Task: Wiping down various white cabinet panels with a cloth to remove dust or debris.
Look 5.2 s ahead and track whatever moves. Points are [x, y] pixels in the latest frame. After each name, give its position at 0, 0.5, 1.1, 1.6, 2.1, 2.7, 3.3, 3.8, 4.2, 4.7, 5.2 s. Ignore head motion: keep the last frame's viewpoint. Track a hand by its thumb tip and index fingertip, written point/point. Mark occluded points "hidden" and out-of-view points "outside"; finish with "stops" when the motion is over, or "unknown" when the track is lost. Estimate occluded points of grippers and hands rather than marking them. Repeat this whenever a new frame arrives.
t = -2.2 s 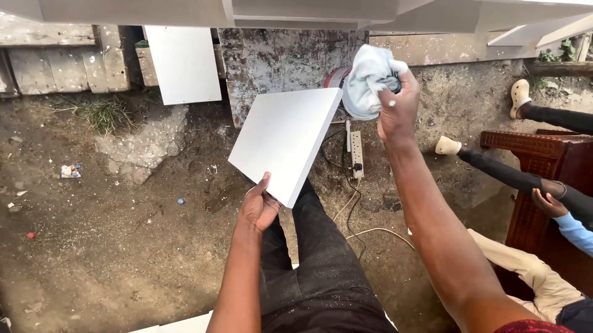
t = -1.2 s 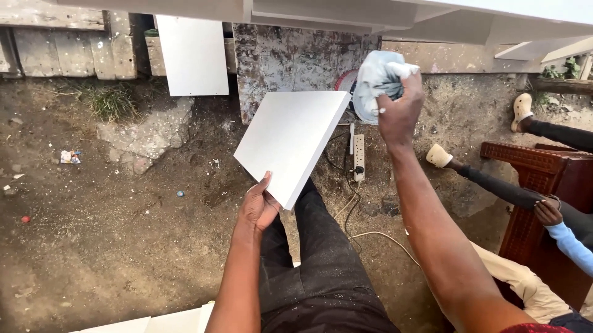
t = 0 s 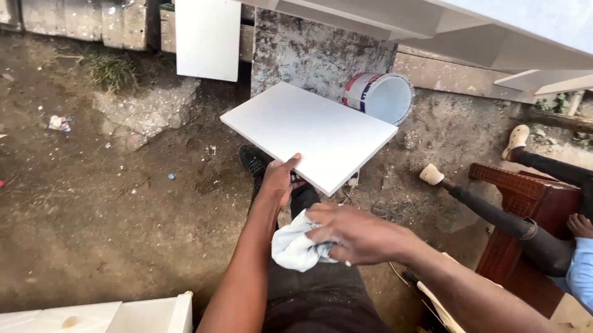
white cabinet door panel with hinge holes: [309, 133] [308, 146] [304, 143] [293, 146] [255, 150] [256, 171] [263, 162] [273, 167] [271, 169] [272, 178] [265, 174]
light blue cloth: [298, 243] [416, 129] [356, 166] [408, 111] [345, 115] [271, 82] [279, 173] [298, 185] [306, 163] [300, 131] [281, 110]
left hand: [299, 157]/[294, 162] [290, 167]/[283, 167] [294, 172]/[290, 172] [275, 173]/[284, 181] [258, 189]/[262, 192] [253, 200]/[263, 206] [252, 199]/[263, 212] [256, 190]/[267, 210] [256, 192]/[265, 213] [257, 194]/[267, 211] [256, 197]/[266, 211]
right hand: [333, 247]/[310, 245] [423, 141]/[416, 129] [367, 166]/[360, 169] [416, 121]/[417, 102] [356, 133]/[348, 113] [280, 90]/[275, 81] [300, 175]/[286, 171] [320, 196]/[308, 194] [311, 160]/[303, 151] [307, 146]/[299, 138] [284, 121]/[281, 118]

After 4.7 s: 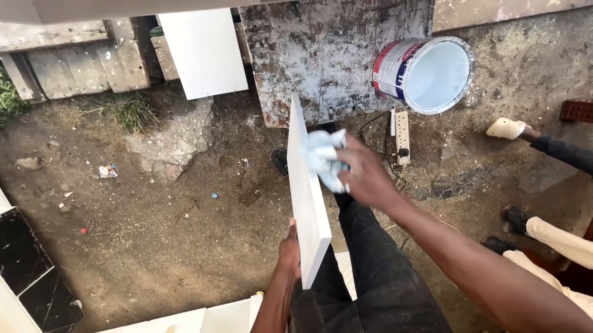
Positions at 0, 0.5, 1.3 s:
white cabinet door panel with hinge holes: [308, 196] [298, 191] [307, 210]
light blue cloth: [324, 157] [298, 124] [305, 87]
left hand: [293, 220]/[309, 233] [294, 220]/[307, 233] [290, 240]/[313, 260]
right hand: [337, 175]/[324, 165] [304, 137]/[300, 134] [315, 105]/[304, 87]

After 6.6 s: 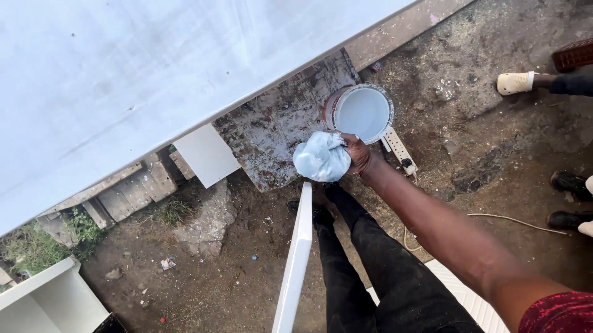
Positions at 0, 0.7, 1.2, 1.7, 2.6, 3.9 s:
white cabinet door panel with hinge holes: hidden hidden hidden [272, 270] [287, 264] [237, 241]
light blue cloth: [322, 156] [308, 191] [313, 182] [267, 165] [288, 180] [285, 141]
right hand: [329, 136]/[315, 135] [339, 165]/[308, 150] [314, 174]/[300, 158] [283, 169]/[263, 143] [298, 193]/[287, 175] [295, 148]/[293, 128]

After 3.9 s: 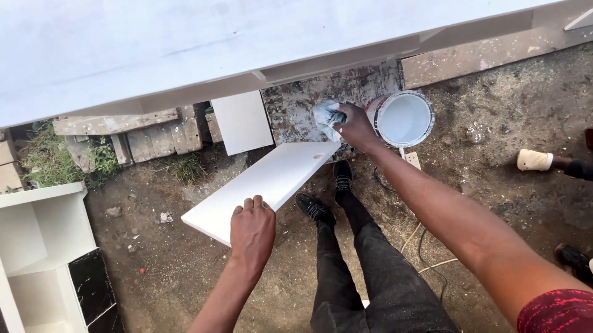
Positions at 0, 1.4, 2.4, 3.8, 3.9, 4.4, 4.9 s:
white cabinet door panel with hinge holes: [262, 188] [246, 176] [241, 165] [232, 144] [229, 146] [228, 145] [234, 139]
light blue cloth: [328, 117] [298, 161] [288, 174] [283, 177] [281, 180] [275, 181] [205, 175]
left hand: [259, 215]/[260, 218] [250, 213]/[257, 214] [246, 198]/[250, 202] [232, 198]/[233, 181] [232, 201]/[232, 185] [220, 178]/[194, 177] [231, 184]/[217, 179]
right hand: [336, 126]/[338, 109] [306, 166]/[301, 161] [299, 181]/[288, 174] [294, 187]/[285, 173] [293, 190]/[285, 176] [287, 186]/[281, 174] [236, 180]/[214, 176]

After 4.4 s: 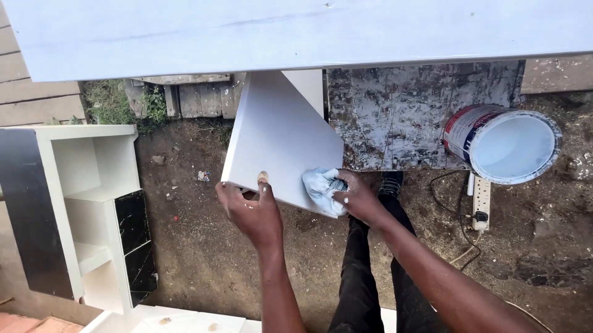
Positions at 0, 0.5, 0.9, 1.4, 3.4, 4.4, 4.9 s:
white cabinet door panel with hinge holes: [280, 146] [289, 140] [279, 172] [285, 175] hidden [287, 192] [285, 192]
light blue cloth: [323, 191] [248, 184] [263, 126] [259, 102] [510, 136] [343, 224] [295, 211]
left hand: [264, 184]/[236, 176] [275, 195]/[260, 183] [278, 209]/[273, 207] [284, 220]/[279, 216] unknown
right hand: [336, 200]/[331, 182] [283, 197]/[258, 189] [272, 147]/[260, 123] [269, 116]/[255, 95] [511, 133]/[491, 131] [352, 235]/[347, 212] [306, 218]/[299, 202]

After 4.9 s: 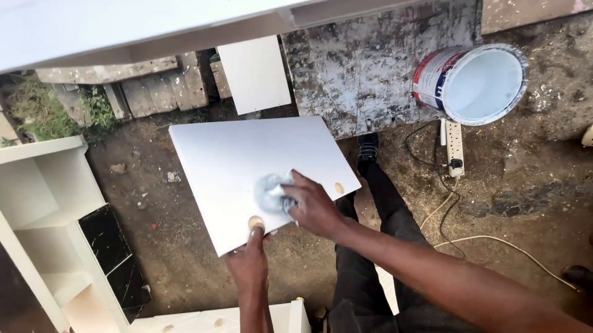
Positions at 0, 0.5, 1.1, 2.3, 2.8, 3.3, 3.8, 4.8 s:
white cabinet door panel with hinge holes: [259, 176] [260, 185] [249, 183] [256, 185] [261, 196] [269, 200] [275, 205] [321, 205]
light blue cloth: [274, 194] [249, 178] [277, 113] [347, 177] [336, 172] [268, 200] [251, 135] [501, 88]
left hand: [259, 230]/[243, 227] [267, 238]/[272, 234] [255, 229]/[242, 228] [252, 249]/[256, 243] [264, 253]/[263, 249] [281, 268]/[281, 256] [285, 258]/[272, 258] [277, 252]/[262, 219]
right hand: [288, 200]/[277, 184] [264, 177]/[254, 170] [281, 125]/[274, 113] [351, 188]/[350, 174] [341, 176]/[336, 171] [285, 203]/[284, 195] [267, 147]/[251, 131] [490, 107]/[515, 86]

